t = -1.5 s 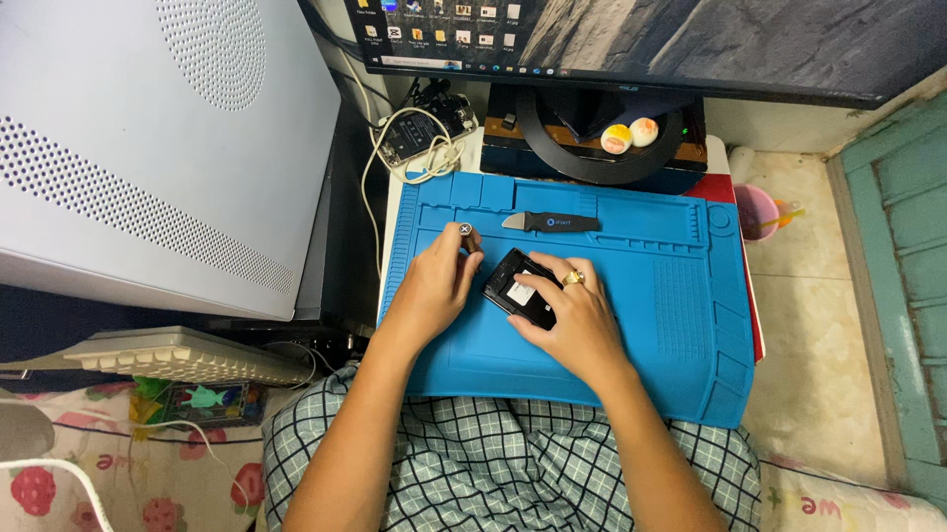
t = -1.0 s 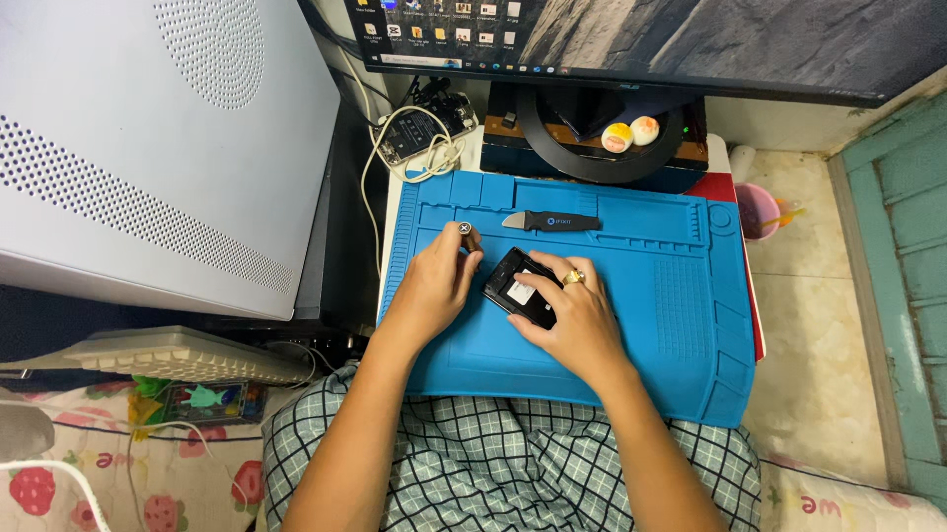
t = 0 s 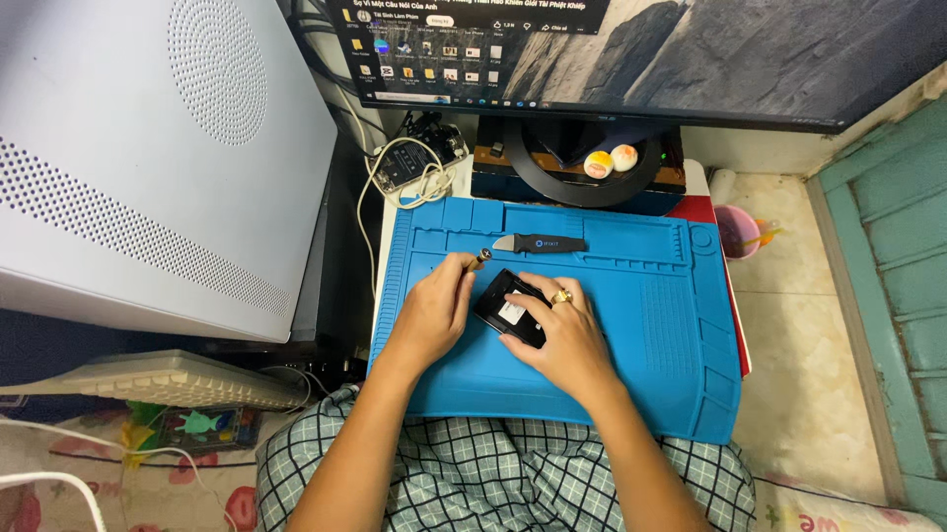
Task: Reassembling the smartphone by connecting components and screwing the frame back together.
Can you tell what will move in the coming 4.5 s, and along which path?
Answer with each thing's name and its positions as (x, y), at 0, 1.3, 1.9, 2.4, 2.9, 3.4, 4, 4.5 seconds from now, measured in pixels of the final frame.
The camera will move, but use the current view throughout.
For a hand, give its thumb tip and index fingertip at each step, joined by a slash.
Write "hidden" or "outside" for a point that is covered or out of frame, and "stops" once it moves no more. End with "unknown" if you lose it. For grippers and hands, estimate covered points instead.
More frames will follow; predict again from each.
bronze precision screwdriver: (476, 262) (465, 275) stops

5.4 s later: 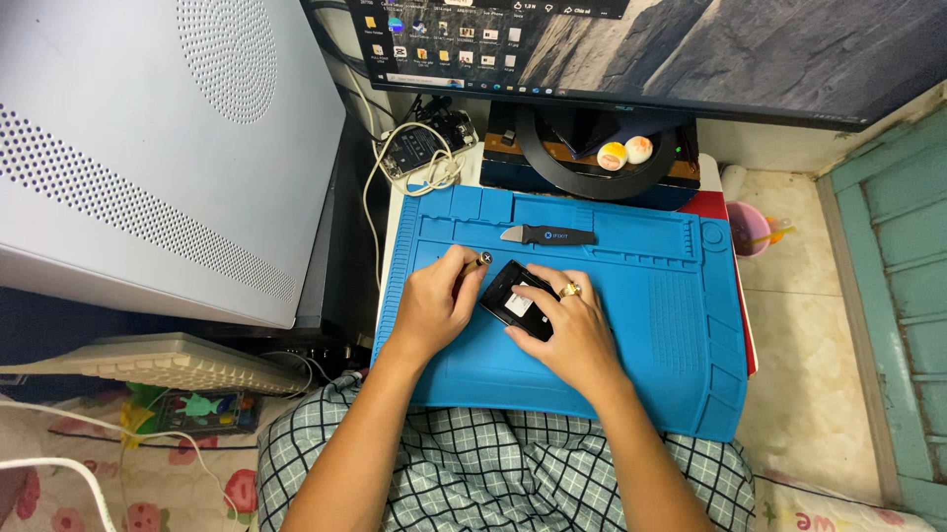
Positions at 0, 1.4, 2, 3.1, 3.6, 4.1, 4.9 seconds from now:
left hand: (483, 266)/(479, 274) (468, 257)/(484, 268) (483, 257)/(488, 269) (490, 269)/(478, 301) stops
right hand: (514, 328)/(514, 293) (516, 332)/(533, 287) (519, 339)/(532, 280) (513, 339)/(538, 274) stops

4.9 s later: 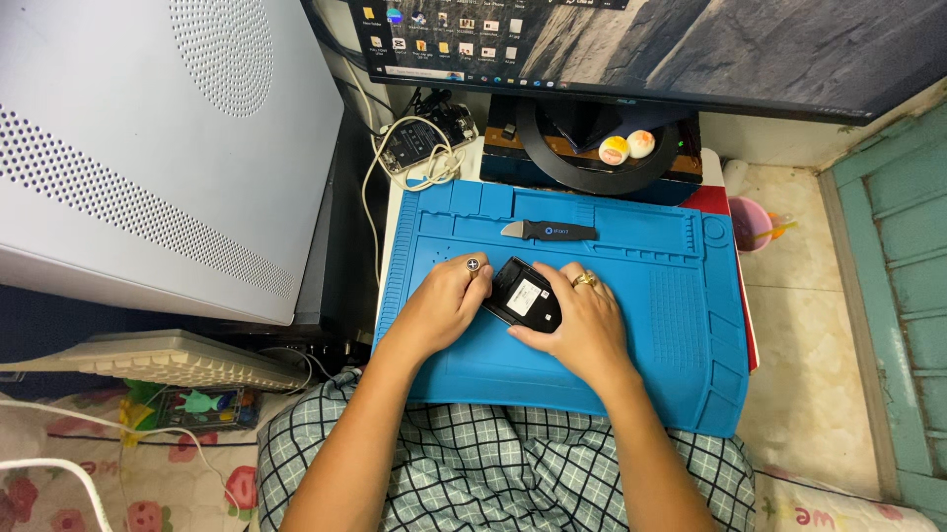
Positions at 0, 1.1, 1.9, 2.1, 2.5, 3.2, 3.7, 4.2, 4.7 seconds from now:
black smartphone with back cover off: (534, 303) (535, 303) (534, 302) (534, 303) (534, 302) (534, 302) (544, 302) (577, 308) (578, 290)
right hand: (515, 335)/(538, 270) (516, 335)/(539, 269) (515, 335)/(538, 269) (515, 334)/(538, 268) (515, 333)/(538, 269) (516, 334)/(538, 269) (533, 309)/(552, 266) (599, 278)/(586, 278) (601, 295)/(640, 230)

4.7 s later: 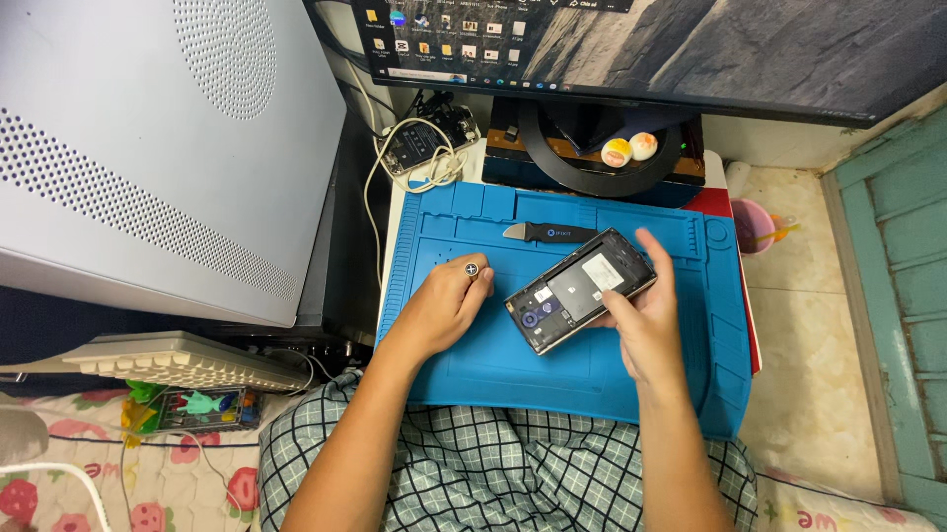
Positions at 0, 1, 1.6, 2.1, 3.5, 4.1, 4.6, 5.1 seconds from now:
black smartphone with back cover off: (580, 291) (550, 322) (542, 324) (538, 324) stops
bronze precision screwdriver: (471, 272) (470, 271) (470, 272) (458, 270) (448, 270) (446, 268) (444, 267) (441, 263)
left hand: (490, 265)/(482, 297) (488, 264)/(478, 295) (489, 266)/(477, 297) (479, 257)/(473, 288) (469, 254)/(476, 280) (469, 254)/(478, 278) (464, 252)/(476, 277) (464, 250)/(475, 270)
right hand: (603, 296)/(642, 232) (566, 365)/(584, 288) (559, 367)/(581, 293) (550, 367)/(578, 295) (546, 368)/(545, 293) (545, 366)/(537, 303) stops

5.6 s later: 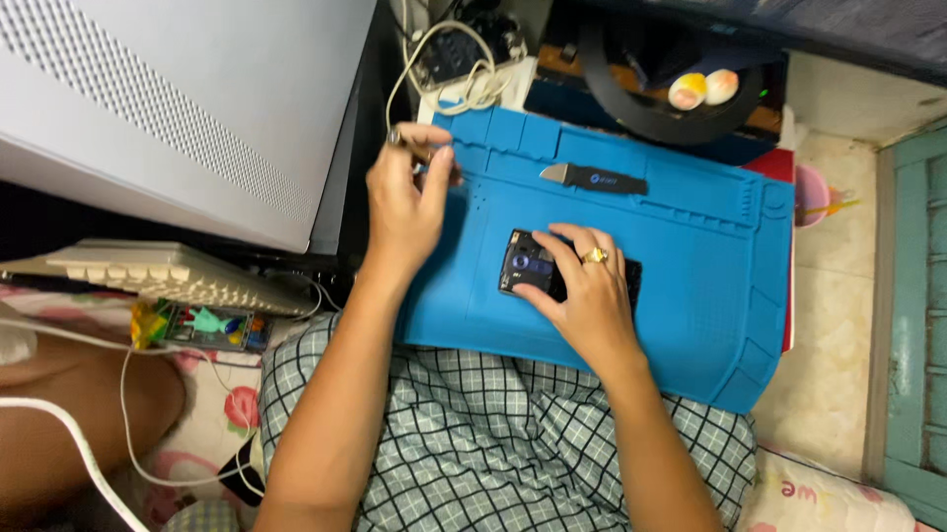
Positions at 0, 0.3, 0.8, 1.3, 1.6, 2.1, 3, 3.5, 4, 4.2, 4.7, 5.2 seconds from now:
bronze precision screwdriver: (423, 154) (429, 147) (432, 149) (442, 153) (486, 176) (505, 190) (512, 199) stops
left hand: (442, 149)/(443, 143) (454, 152)/(443, 140) (460, 154)/(452, 145) (464, 158)/(459, 146) (510, 183)/(499, 156) (525, 197)/(515, 169) (533, 210)/(529, 184) stops
right hand: (516, 286)/(536, 237) (510, 279)/(531, 233) (515, 268)/(534, 226) (529, 248)/(537, 225) (540, 241)/(547, 220) (544, 236)/(547, 228) (545, 238)/(551, 242) stops

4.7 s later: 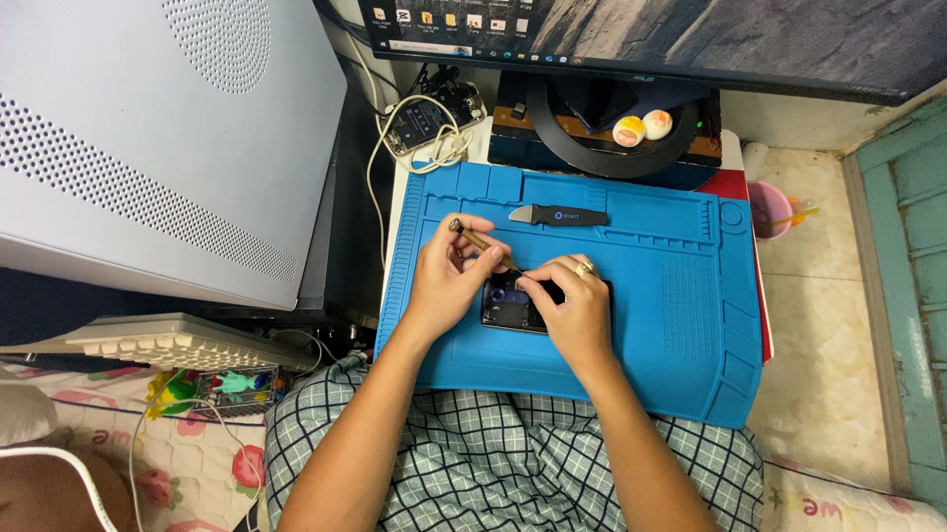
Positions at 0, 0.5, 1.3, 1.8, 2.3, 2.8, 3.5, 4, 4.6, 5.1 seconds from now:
bronze precision screwdriver: (481, 244) (481, 244) (472, 246) (485, 253) (496, 256) (502, 259) (493, 256) (493, 256) (486, 255) (499, 256)
left hand: (501, 248)/(491, 228) (501, 249)/(492, 229) (489, 253)/(475, 209) (499, 258)/(489, 219) (511, 261)/(511, 227) (514, 262)/(522, 233) (498, 248)/(491, 215) (498, 250)/(492, 217) (495, 252)/(490, 216) (515, 262)/(518, 231)
right hand: (519, 274)/(526, 279) (521, 274)/(527, 280) (496, 342)/(506, 272) (493, 336)/(509, 274) (494, 332)/(512, 280) (493, 333)/(512, 281) (514, 289)/(524, 289) (515, 289)/(524, 289) (525, 286)/(514, 279) (523, 283)/(516, 284)

